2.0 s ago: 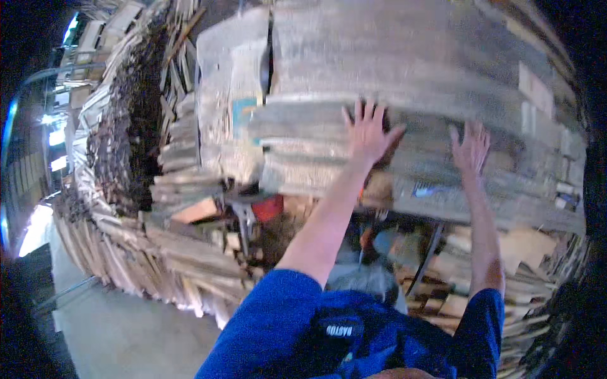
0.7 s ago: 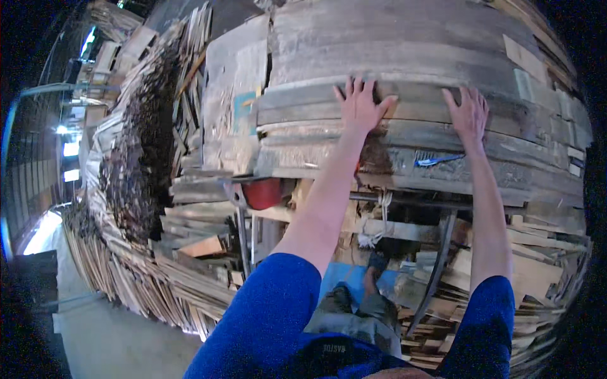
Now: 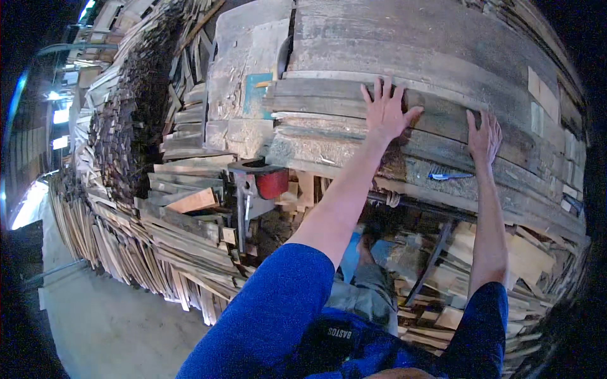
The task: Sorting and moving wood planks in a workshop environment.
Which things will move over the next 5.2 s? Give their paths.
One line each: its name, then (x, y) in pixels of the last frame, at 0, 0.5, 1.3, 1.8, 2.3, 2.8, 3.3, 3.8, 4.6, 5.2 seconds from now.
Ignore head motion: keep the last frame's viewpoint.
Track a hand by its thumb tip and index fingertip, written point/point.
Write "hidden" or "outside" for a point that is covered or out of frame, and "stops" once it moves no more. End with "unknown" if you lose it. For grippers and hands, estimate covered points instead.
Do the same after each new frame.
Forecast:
wide dark knotted plank: (422, 109) (405, 116) (399, 123) (396, 121) (400, 122) (405, 123) (416, 115) (415, 115) (418, 111) (405, 133)
small pale wood offcut: (263, 84) (263, 84) (263, 84) (249, 89) (235, 93) (250, 89) (278, 158) hidden hidden hidden
sliding wooden saw tabletop: (413, 59) (401, 73) stops
left hand: (422, 110)/(401, 84) (295, 84)/(279, 83) (266, 104)/(251, 95) (252, 107)/(246, 106) (240, 103)/(239, 106) (255, 105)/(246, 110) (262, 168)/(263, 163) unknown
right hand: (472, 114)/(485, 110) (468, 112)/(479, 106) (466, 111)/(475, 105) (466, 109)/(474, 102) (468, 113)/(477, 106) (472, 117)/(479, 111) (464, 113)/(474, 110) (456, 109)/(463, 107) (448, 102)/(463, 104) (459, 162)/(461, 180)

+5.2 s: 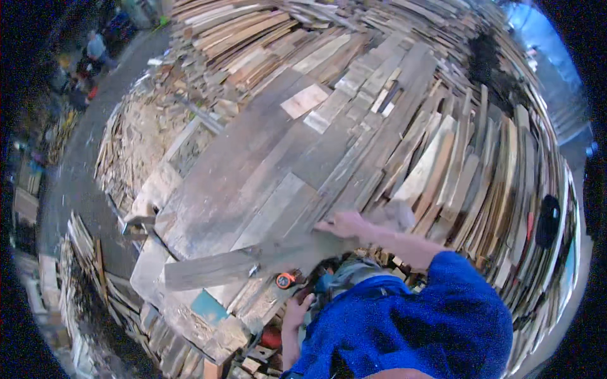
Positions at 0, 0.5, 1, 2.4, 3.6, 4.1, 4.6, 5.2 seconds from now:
wide dark knotted plank: (280, 252) (302, 236) (350, 152) hidden hidden hidden hidden hidden
narrow plank with dark streak: hidden hidden hidden outside outside outside outside (266, 284)
left hand: (310, 296)/(306, 289) (334, 267)/(334, 262) (352, 228)/(345, 220) (326, 374)/(334, 371) outside (314, 361)/(315, 352) outside (254, 310)/(243, 316)
right hand: (316, 229)/(331, 227) (379, 274)/(382, 266) (395, 241)/(393, 248) (241, 350)/(229, 344) (243, 347)/(232, 339) outside/(298, 378) (290, 362)/(293, 347) (280, 262)/(274, 247)

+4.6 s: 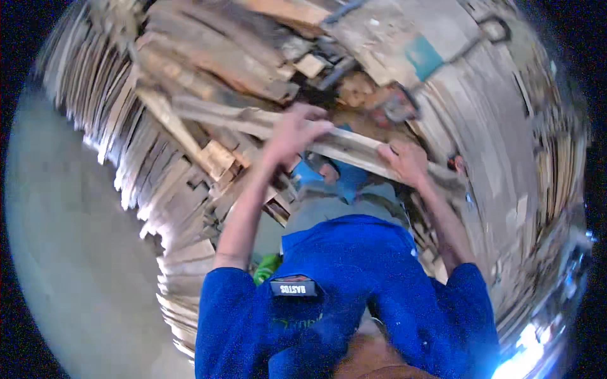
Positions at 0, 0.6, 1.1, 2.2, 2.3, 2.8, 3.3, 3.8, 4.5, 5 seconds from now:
narrow plank with dark streak: (327, 140) (468, 159) (492, 168) (484, 153) (485, 152) (485, 155) (483, 168) (481, 181) (485, 174) (482, 179)
sliding wooden saw tabletop: (493, 156) (493, 156) (493, 156) (493, 156) (493, 156) (493, 156) (475, 142) (488, 146) (486, 139) (491, 145)
left hand: (330, 129)/(325, 117) (454, 137)/(442, 116) (483, 148)/(475, 132) (476, 167)/(478, 150) (476, 168)/(478, 151) (472, 169)/(475, 151) (471, 167)/(476, 149) (468, 165)/(478, 151) (480, 177)/(489, 159) (481, 179)/(488, 160)
right hand: (381, 150)/(393, 155) (474, 176)/(478, 171) (491, 181)/(497, 183) (482, 191)/(489, 192) (482, 191)/(490, 191) (477, 188)/(488, 189) (480, 186)/(488, 190) (485, 188)/(488, 194) (487, 194)/(493, 201) (491, 196)/(496, 204)

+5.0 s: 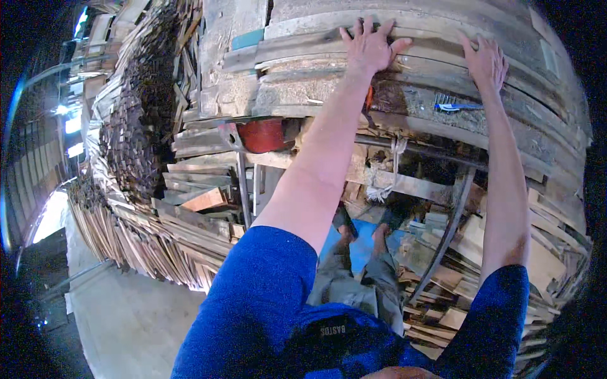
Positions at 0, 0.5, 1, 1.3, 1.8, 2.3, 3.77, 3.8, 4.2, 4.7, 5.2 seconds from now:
narrow plank with dark streak: (398, 45) (401, 50) (382, 63) (370, 66) (398, 68) (408, 54) (271, 53) (246, 50) hidden hidden hidden
short narrow gray offcut: hidden (239, 60) (239, 60) (243, 76) (225, 80) hidden hidden hidden hidden hidden hidden
sliding wooden saw tabletop: (398, 8) (394, 5) (385, 10) (379, 11) stops
left hand: (412, 45)/(391, 20) (409, 44)/(388, 21) (352, 33)/(329, 19) (251, 82)/(239, 68) (219, 92)/(216, 96) unknown
right hand: (460, 38)/(481, 34) (461, 39)/(476, 37) (457, 48)/(472, 45) (449, 47)/(461, 47) (450, 53)/(462, 53) (444, 46)/(454, 44) (346, 79)/(348, 74) (291, 56)/(297, 52) (79, 120)/(85, 114) (248, 114)/(256, 104) (246, 112)/(253, 107)

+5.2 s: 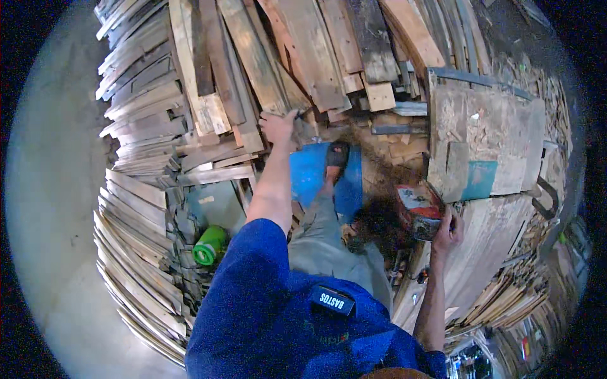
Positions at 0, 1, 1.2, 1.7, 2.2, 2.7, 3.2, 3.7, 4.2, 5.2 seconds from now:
smooth gray plank: (253, 57) (321, 204) (475, 337) (446, 307) (447, 320) (447, 315) (468, 313) (473, 310) (440, 307) (436, 299)
sliding wooden saw tabletop: (479, 256) (479, 256) (479, 256) (479, 256) (479, 256) (479, 256) (479, 256) (470, 260) (461, 274) (466, 271)
left hand: (295, 112)/(262, 116) (386, 270)/(387, 262) (418, 291)/(423, 266) (451, 268)/(460, 252) (453, 281)/(462, 265) (448, 273)/(455, 255) (442, 270)/(453, 258) (446, 266)/(458, 257) (436, 256)/(456, 250) (445, 258)/(463, 249)
right hand: (449, 211)/(450, 210) (352, 171)/(367, 171) (416, 244)/(415, 241) (435, 295)/(436, 291) (434, 301)/(435, 300) (433, 299)/(433, 299) (427, 294)/(430, 294) (431, 292)/(430, 296) (432, 293)/(428, 296) (437, 294)/(434, 297)

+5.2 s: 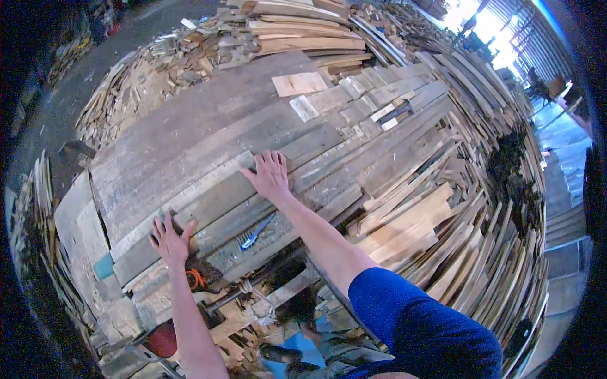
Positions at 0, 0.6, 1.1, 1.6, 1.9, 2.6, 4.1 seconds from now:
smooth gray plank: (223, 197) (205, 198) (217, 214) (210, 229) (223, 218) (219, 212) hidden
short wide gray offcut: hidden (92, 273) (92, 273) (114, 320) (118, 350) hidden hidden
sliding wooden saw tabletop: (194, 156) (181, 161) (179, 174) (172, 168) stops
left hand: (192, 225)/(166, 213) (198, 205)/(171, 192) (136, 226)/(117, 216) (110, 325)/(103, 321) (101, 330)/(101, 333) (111, 310)/(116, 307) outside
right hand: (244, 170)/(258, 159) (259, 158)/(269, 151) (270, 152)/(280, 144) (254, 169)/(263, 161) (258, 172)/(268, 162) (261, 170)/(263, 161) (136, 329)/(132, 318)

